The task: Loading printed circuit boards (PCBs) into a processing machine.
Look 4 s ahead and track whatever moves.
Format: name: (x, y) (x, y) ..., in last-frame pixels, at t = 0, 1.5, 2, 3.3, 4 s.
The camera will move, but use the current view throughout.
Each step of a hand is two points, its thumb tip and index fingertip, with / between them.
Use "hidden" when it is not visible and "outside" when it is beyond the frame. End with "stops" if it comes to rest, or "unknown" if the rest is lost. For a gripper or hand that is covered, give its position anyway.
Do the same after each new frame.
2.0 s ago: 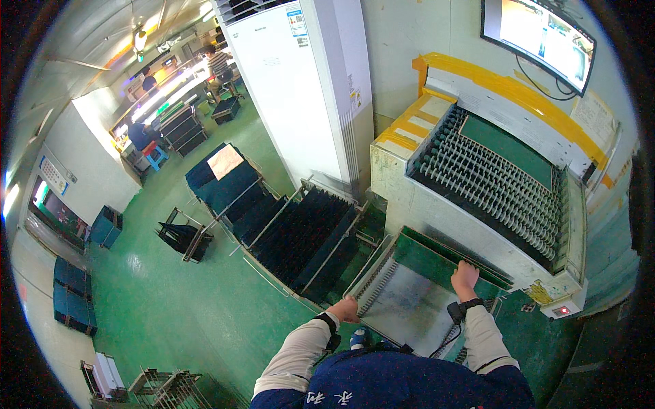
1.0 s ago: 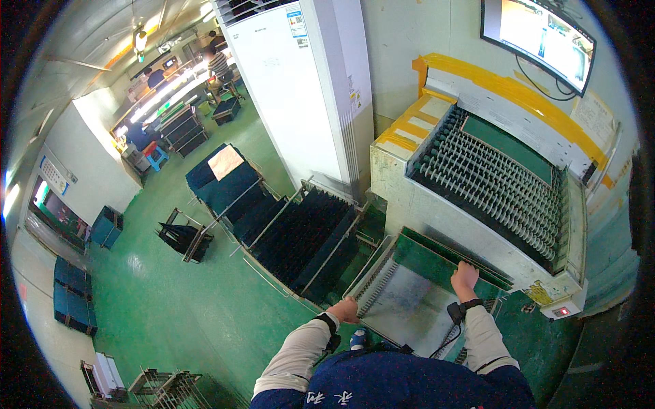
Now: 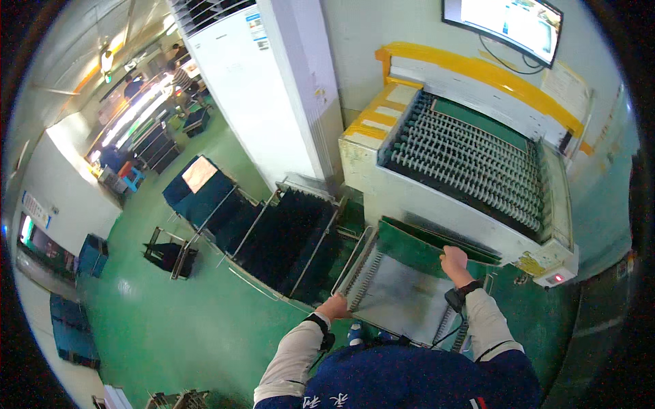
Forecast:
green circuit board: (424, 254) (471, 160) (471, 150) (481, 131) (481, 131)
right hand: (443, 257)/(447, 255) (468, 187)/(466, 186) (460, 187)/(463, 176) (433, 248)/(437, 239) (437, 252)/(441, 251)

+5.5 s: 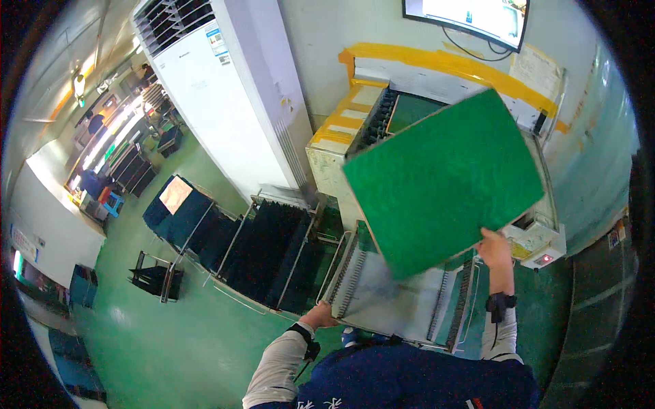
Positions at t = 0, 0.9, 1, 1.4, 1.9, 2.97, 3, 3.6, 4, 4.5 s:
green circuit board: (445, 182) (449, 185) (450, 180) (454, 174) (457, 175) (461, 170) (460, 170) (436, 162) stops
green circuit board: (368, 240) (368, 240) (368, 240) (368, 240) (368, 240) (368, 240) (368, 240) (368, 240) (401, 246) (400, 243)
right hand: (485, 229)/(483, 220) (446, 221)/(444, 225) (447, 216)/(445, 220) (450, 209)/(448, 212) (449, 211)/(446, 215) (449, 207)/(446, 211) (450, 207)/(447, 211) (425, 221)/(427, 223) (422, 243)/(427, 241) (424, 240)/(429, 234)

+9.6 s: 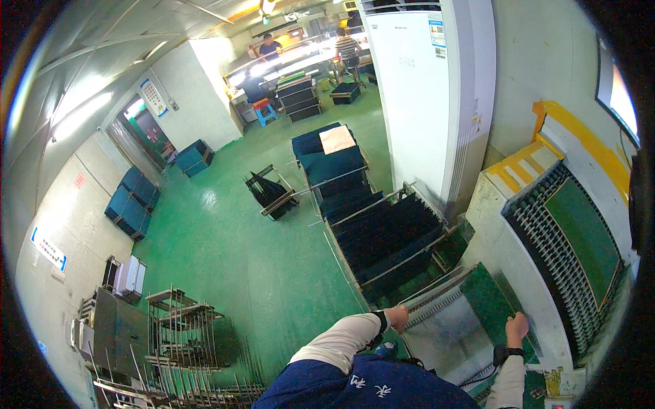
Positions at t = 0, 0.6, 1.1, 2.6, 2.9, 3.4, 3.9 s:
green circuit board: (494, 307) (494, 307) (494, 308) (556, 287) (563, 284) (569, 285) (566, 279)
right hand: (510, 319)/(516, 319) (510, 320)/(516, 319) (510, 320)/(516, 320) (542, 330)/(540, 333) (549, 318)/(546, 320) (552, 312)/(549, 312) (549, 305)/(543, 309)

